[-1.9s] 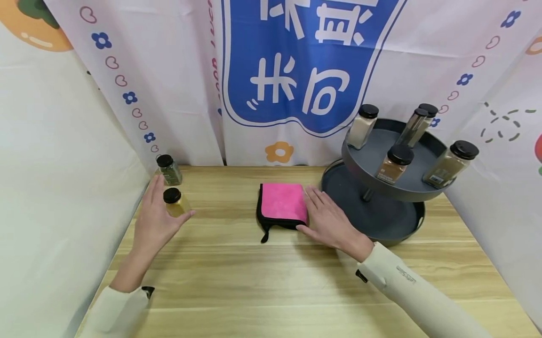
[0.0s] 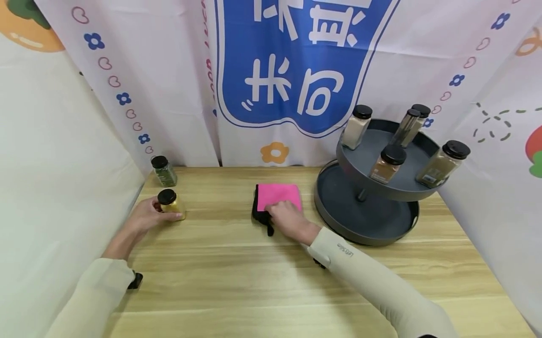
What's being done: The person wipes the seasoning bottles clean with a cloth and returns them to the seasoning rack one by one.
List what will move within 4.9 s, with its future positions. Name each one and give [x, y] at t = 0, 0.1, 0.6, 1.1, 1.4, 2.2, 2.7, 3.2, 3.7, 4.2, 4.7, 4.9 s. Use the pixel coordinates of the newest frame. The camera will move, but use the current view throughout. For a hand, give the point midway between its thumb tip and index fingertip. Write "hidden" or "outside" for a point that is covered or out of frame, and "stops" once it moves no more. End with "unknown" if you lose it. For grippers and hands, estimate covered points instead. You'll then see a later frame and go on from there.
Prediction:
yellow spice jar with black lid: [171, 204] [171, 204] [189, 208] [224, 224] [242, 233] [263, 253] [263, 256] [263, 257] [263, 257] [264, 247] [262, 235] [261, 232]
pink cloth with black trim: [276, 202] [277, 202] [277, 199] [279, 195] [280, 196] [290, 200] [292, 203] [291, 203] [289, 206] [291, 207] stops
left hand: [172, 209] [171, 211] [187, 219] [223, 233] [242, 241] [262, 259] [262, 262] [262, 263] [262, 264] [261, 257] [257, 247] [256, 244]
right hand: [264, 215] [263, 215] [264, 208] [271, 198] [275, 194] [288, 197] [290, 198] [290, 200] [289, 202] [290, 205] [293, 205] [294, 205]

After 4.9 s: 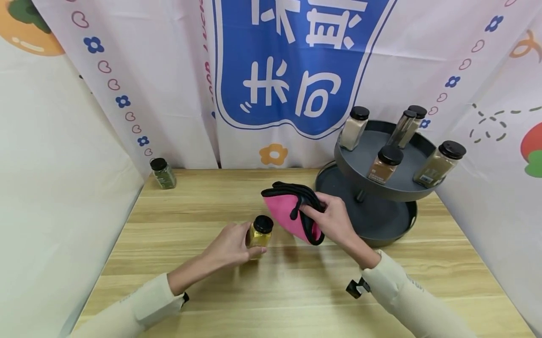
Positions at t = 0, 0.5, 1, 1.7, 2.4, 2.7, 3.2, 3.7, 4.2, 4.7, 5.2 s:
pink cloth with black trim: [293, 209] [288, 211] [283, 219] [282, 220] [280, 219] [280, 219] [278, 220] [279, 220] [287, 220] [295, 214] [297, 214]
right hand: [293, 205] [288, 212] [278, 219] [277, 220] [276, 223] [275, 224] [274, 225] [276, 226] [283, 220] [294, 214] [297, 213]

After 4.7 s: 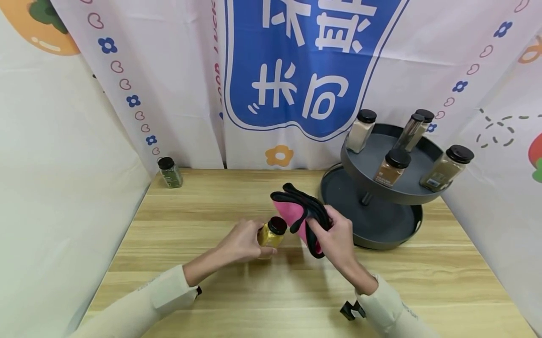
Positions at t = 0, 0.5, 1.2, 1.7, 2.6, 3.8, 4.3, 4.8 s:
yellow spice jar with black lid: [272, 234] [271, 241] [269, 244] [264, 247] [265, 244] [270, 221] stops
pink cloth with black trim: [302, 215] [304, 215] [305, 216] [304, 217] [301, 220] [290, 218] stops
left hand: [264, 247] [266, 251] [266, 252] [263, 253] [263, 252] [267, 225] stops
right hand: [300, 214] [304, 214] [304, 215] [302, 215] [300, 219] [283, 221] stops

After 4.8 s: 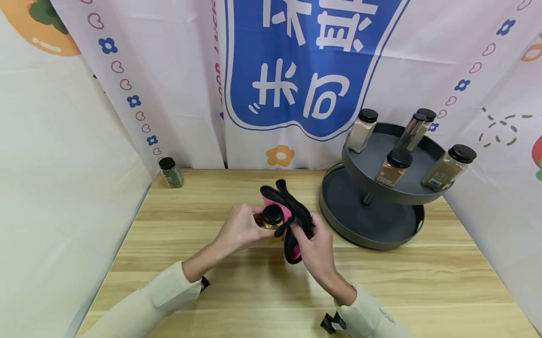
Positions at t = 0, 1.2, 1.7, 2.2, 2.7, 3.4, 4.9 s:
yellow spice jar with black lid: [273, 221] [274, 221] [273, 224] [272, 224] [270, 223] [265, 241] [268, 243]
pink cloth with black trim: [291, 216] [293, 223] [293, 222] [293, 218] [293, 229] [302, 220] [302, 222]
left hand: [269, 226] [270, 229] [270, 231] [269, 232] [267, 229] [261, 245] [264, 251]
right hand: [285, 221] [288, 225] [287, 227] [289, 227] [287, 229] [303, 225] [301, 226]

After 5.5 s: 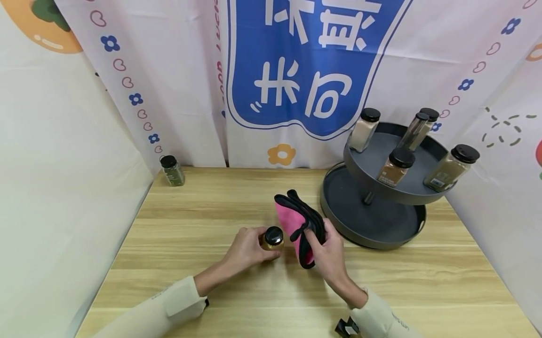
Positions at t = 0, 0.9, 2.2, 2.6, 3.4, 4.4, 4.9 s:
yellow spice jar with black lid: [272, 240] [272, 229] stops
pink cloth with black trim: [301, 223] [292, 234] [292, 233] [293, 225] [294, 231] [291, 235] [294, 226]
left hand: [270, 248] [270, 236] [269, 236] [270, 240] [272, 236] [271, 231] [271, 237]
right hand: [298, 227] [285, 233] [284, 232] [290, 230] [289, 233] [285, 235] [290, 232]

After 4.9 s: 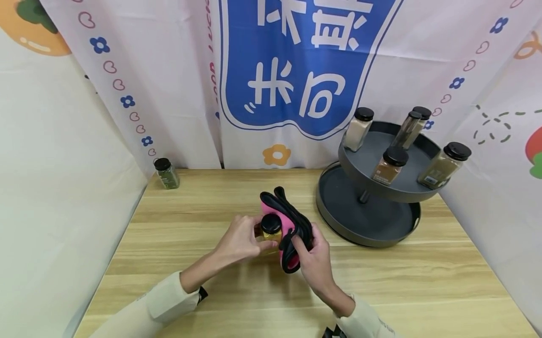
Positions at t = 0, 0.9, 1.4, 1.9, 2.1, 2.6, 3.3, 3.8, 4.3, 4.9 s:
yellow spice jar with black lid: [271, 230] [268, 242] [266, 250] [267, 250] [267, 249] [267, 249] [274, 245] [274, 244] [276, 241] [276, 239]
pink cloth with black trim: [290, 226] [299, 221] [302, 222] [304, 223] [304, 223] [304, 224] [302, 226] [301, 228] [294, 231] [294, 233]
left hand: [267, 238] [264, 248] [263, 254] [265, 254] [267, 247] [265, 252] [272, 250] [273, 248] [274, 246] [273, 244]
right hand: [286, 232] [299, 226] [302, 226] [303, 226] [304, 227] [304, 228] [302, 230] [299, 231] [292, 236] [291, 239]

